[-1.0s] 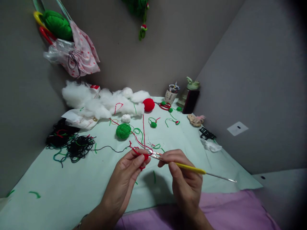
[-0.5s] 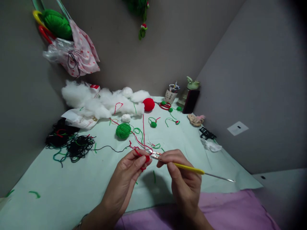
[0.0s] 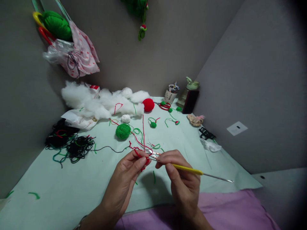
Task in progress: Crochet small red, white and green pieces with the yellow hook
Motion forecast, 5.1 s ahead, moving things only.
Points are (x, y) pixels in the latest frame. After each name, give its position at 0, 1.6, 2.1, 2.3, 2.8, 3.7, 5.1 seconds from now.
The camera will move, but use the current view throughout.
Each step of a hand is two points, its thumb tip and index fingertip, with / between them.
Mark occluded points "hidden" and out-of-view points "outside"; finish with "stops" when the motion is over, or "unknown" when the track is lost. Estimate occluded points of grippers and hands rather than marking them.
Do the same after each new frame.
yellow crochet hook: (187, 169) (241, 151) (192, 154) (181, 164) (184, 205) (178, 206) (171, 214)
small red crochet piece: (146, 161) (294, 202) (166, 164) (147, 178) (145, 164) (145, 165) (149, 168)
right hand: (168, 165)/(160, 165) (278, 170)/(219, 177) (183, 158)/(175, 163) (166, 170)/(156, 174) (158, 180)/(145, 173) (153, 177)/(145, 171) (151, 175)/(139, 174)

